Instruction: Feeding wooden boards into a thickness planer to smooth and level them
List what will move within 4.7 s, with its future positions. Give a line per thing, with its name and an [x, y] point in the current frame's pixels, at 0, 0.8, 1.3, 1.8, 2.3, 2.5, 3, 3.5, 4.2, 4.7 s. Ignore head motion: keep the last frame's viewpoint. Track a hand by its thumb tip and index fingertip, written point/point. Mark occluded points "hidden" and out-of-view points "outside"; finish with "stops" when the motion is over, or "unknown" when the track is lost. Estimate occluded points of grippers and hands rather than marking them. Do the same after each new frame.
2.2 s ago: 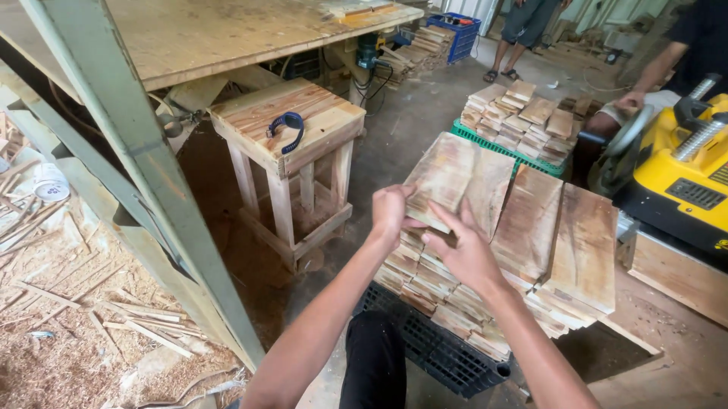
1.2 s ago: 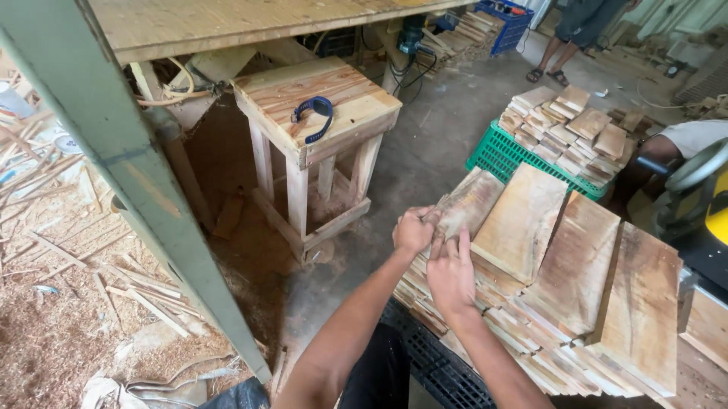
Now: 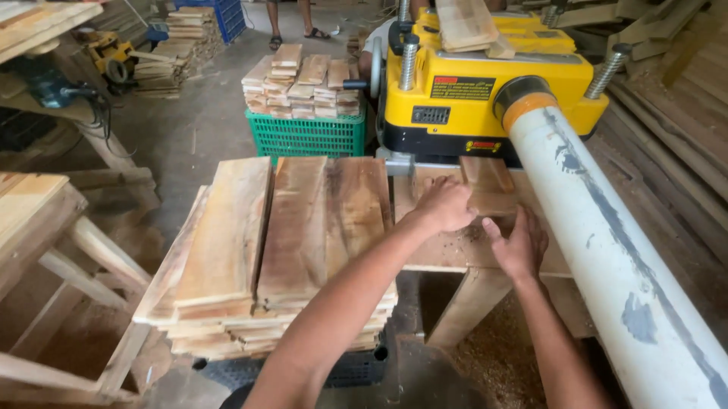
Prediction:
wooden board with red edge streak: [489, 184] [481, 175] [481, 180] [480, 208] [470, 221] [414, 209] [119, 269] [169, 253] [170, 247] [170, 247]
left hand: [476, 213]/[469, 206] [468, 217]/[450, 181] [473, 222]/[450, 178] [457, 215]/[453, 222] [476, 233]/[469, 240] [414, 222]/[413, 223] [111, 298]/[109, 273] [150, 272]/[156, 261] [177, 256]/[182, 248] [428, 229]/[427, 232]
right hand: [484, 219]/[518, 206] [489, 205]/[503, 197] [474, 212]/[482, 193] [475, 248]/[486, 226] [487, 256]/[498, 221] [423, 263]/[435, 214] [108, 374]/[125, 296] [157, 333]/[171, 304] [274, 316]/[267, 297] [486, 252]/[495, 242]

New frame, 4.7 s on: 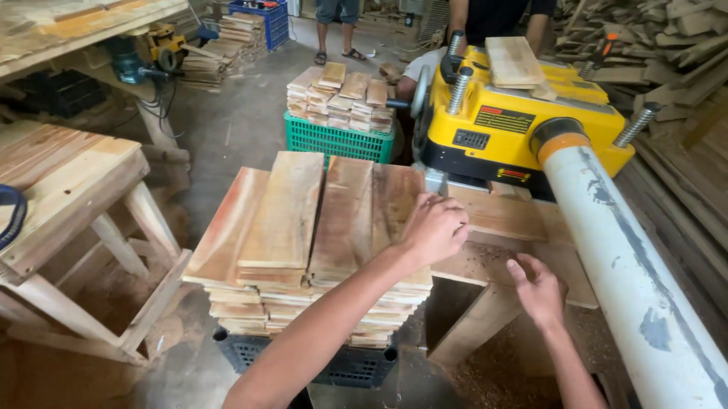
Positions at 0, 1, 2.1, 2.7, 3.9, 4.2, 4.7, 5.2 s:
pale wooden board with rippled grain: [511, 192] [506, 189] [519, 221] [493, 202] [350, 201] [348, 208] stops
left hand: [467, 230]/[464, 234] [503, 225]/[484, 185] [503, 233]/[490, 231] [485, 215]/[457, 223] [380, 234]/[375, 213] [479, 231]/[471, 214] [519, 211]/[483, 198] [512, 235]/[486, 193]
right hand: [510, 263]/[519, 257] [503, 221]/[525, 203] [494, 265]/[520, 241] [466, 264]/[493, 228] [415, 244]/[415, 227] [509, 242]/[518, 235] [522, 216]/[550, 215] [512, 222]/[531, 219]

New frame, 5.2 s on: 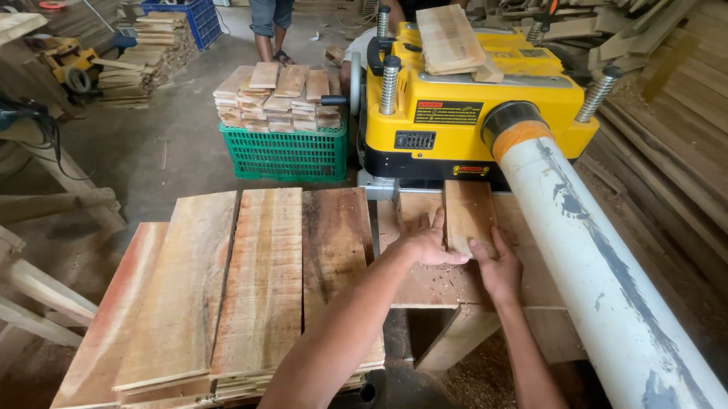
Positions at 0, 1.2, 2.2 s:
brown and tan wooden board: [470, 218] [462, 274] [152, 328]
left hand: [471, 260]/[438, 208] [468, 289]/[460, 267] [132, 331]/[155, 314]
right hand: [470, 240]/[492, 229] [480, 337]/[487, 290] outside/[190, 358]

